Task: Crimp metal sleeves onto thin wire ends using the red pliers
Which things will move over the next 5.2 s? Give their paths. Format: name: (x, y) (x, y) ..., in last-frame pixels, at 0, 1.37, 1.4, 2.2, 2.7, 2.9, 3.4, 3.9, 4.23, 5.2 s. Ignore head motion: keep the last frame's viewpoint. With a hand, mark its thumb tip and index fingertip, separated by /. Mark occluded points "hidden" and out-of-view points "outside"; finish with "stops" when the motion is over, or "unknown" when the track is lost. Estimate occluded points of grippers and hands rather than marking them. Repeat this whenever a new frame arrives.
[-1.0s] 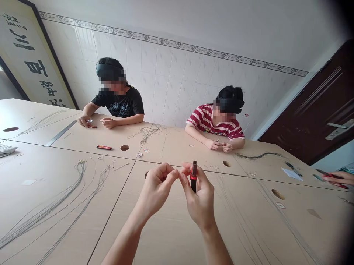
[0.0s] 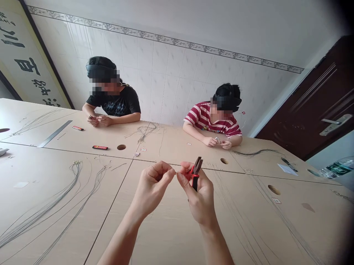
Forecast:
red and black pliers: (195, 174) (194, 176) (194, 176) (192, 179) (191, 178) (189, 176) (178, 180) (178, 178) (178, 177) (182, 175)
thin wire with metal sleeve: (176, 173) (176, 176) (176, 176) (174, 177) (173, 176) (172, 174) (167, 168) (170, 167) (171, 167) (175, 168)
left hand: (173, 170)/(171, 180) (172, 176)/(171, 184) (173, 176)/(171, 184) (169, 173)/(166, 185) (169, 172)/(167, 182) (168, 171)/(166, 180) (166, 166)/(164, 176) (171, 168)/(169, 176) (171, 169)/(169, 178) (176, 171)/(178, 163)
right hand: (180, 173)/(180, 167) (179, 176)/(179, 172) (179, 175)/(179, 171) (177, 177)/(177, 173) (177, 176)/(176, 171) (179, 176)/(178, 171) (177, 182)/(175, 174) (179, 180)/(175, 174) (178, 180)/(174, 179) (177, 176)/(173, 178)

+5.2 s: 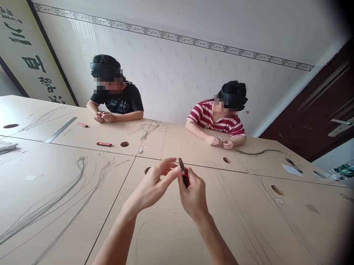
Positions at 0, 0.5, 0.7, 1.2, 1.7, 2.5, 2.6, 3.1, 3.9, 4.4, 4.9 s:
red and black pliers: (184, 172) (194, 170) (197, 171) (197, 170) (192, 175) (199, 168) (196, 169) (191, 172) stops
thin wire with metal sleeve: (178, 165) (175, 194) (174, 194) (185, 179) (181, 170) (188, 171) (187, 172) (181, 167) (184, 164) (183, 165) (184, 170)
left hand: (178, 168)/(181, 160) (152, 220)/(159, 217) (148, 196)/(147, 193) (196, 211)/(199, 215) (119, 138)/(132, 137) (193, 245)/outside outside (140, 142)/(155, 132) (183, 162)/(181, 171) (182, 167)/(178, 178) (189, 171)/(170, 184)
right hand: (179, 173)/(175, 175) (188, 171)/(182, 173) (191, 172)/(185, 174) (192, 170)/(186, 171) (186, 175)/(181, 176) (195, 168)/(190, 169) (192, 169)/(187, 170) (189, 174)/(185, 176) (189, 172)/(186, 177) (189, 173)/(186, 177) (188, 173)/(184, 173)

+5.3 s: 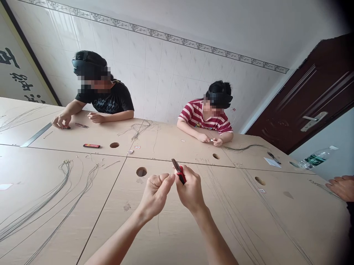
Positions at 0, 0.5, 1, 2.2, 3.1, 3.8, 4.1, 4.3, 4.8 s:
red and black pliers: (179, 172) (178, 173) (175, 174) (180, 173) (184, 176) (186, 178) (185, 179) stops
thin wire with metal sleeve: (173, 172) (171, 173) (167, 174) (164, 171) (169, 175) (170, 177) (169, 177) (169, 176) (167, 179)
left hand: (172, 174)/(157, 189) (168, 175)/(151, 190) (164, 177)/(148, 191) (166, 170)/(164, 175) (170, 176)/(169, 181) (170, 178)/(168, 184) (167, 177)/(166, 184) (165, 177)/(165, 182) (160, 182)/(169, 180)
right hand: (178, 174)/(173, 173) (175, 175)/(172, 177) (172, 175)/(168, 177) (171, 175)/(169, 173) (175, 174)/(176, 180) (175, 174)/(176, 182) (175, 176)/(176, 186) stops

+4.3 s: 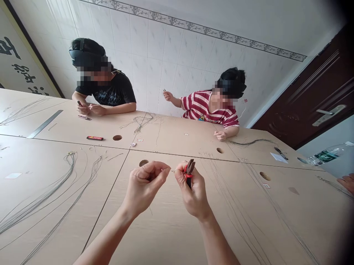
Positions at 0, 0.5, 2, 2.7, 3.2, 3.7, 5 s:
red and black pliers: (189, 174) (188, 176) (188, 173) (190, 174) (189, 175) (184, 178) (182, 178)
left hand: (168, 171)/(168, 175) (163, 176)/(172, 174) (163, 172)/(168, 172) (168, 173)/(167, 181) (161, 173)/(167, 179) (166, 172)/(163, 181) (168, 168)/(162, 180)

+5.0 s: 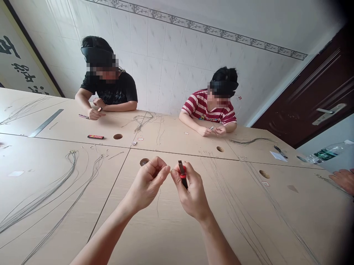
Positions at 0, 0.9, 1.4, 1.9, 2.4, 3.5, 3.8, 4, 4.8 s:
red and black pliers: (183, 175) (182, 173) (188, 170) (186, 177) (186, 180) (186, 179) (184, 179) (185, 178) (177, 178)
left hand: (169, 165)/(163, 176) (169, 170)/(165, 179) (165, 169)/(168, 170) (164, 170)/(164, 179) (166, 178)/(171, 175) (164, 175)/(167, 178) (164, 174)/(165, 180) (165, 174)/(165, 181) (166, 179)/(157, 187)

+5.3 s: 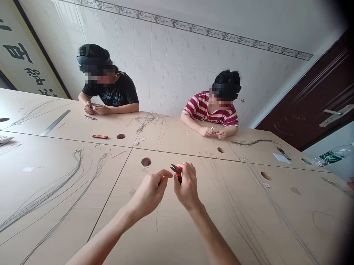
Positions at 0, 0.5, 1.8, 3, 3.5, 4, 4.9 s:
red and black pliers: (178, 172) (181, 178) (178, 187) (200, 175) (196, 177) (200, 172) (194, 178)
thin wire with metal sleeve: (163, 184) (164, 178) (167, 184) (183, 172) (181, 172) (183, 171) (171, 179)
left hand: (168, 178)/(173, 182) (161, 173)/(167, 176) (168, 181)/(167, 189) unknown
right hand: (178, 171)/(175, 172) (173, 176)/(169, 177) (168, 187)/(168, 195) (192, 170)/(192, 174) (185, 172)/(186, 178) (188, 168)/(188, 174) (184, 174)/(184, 182)

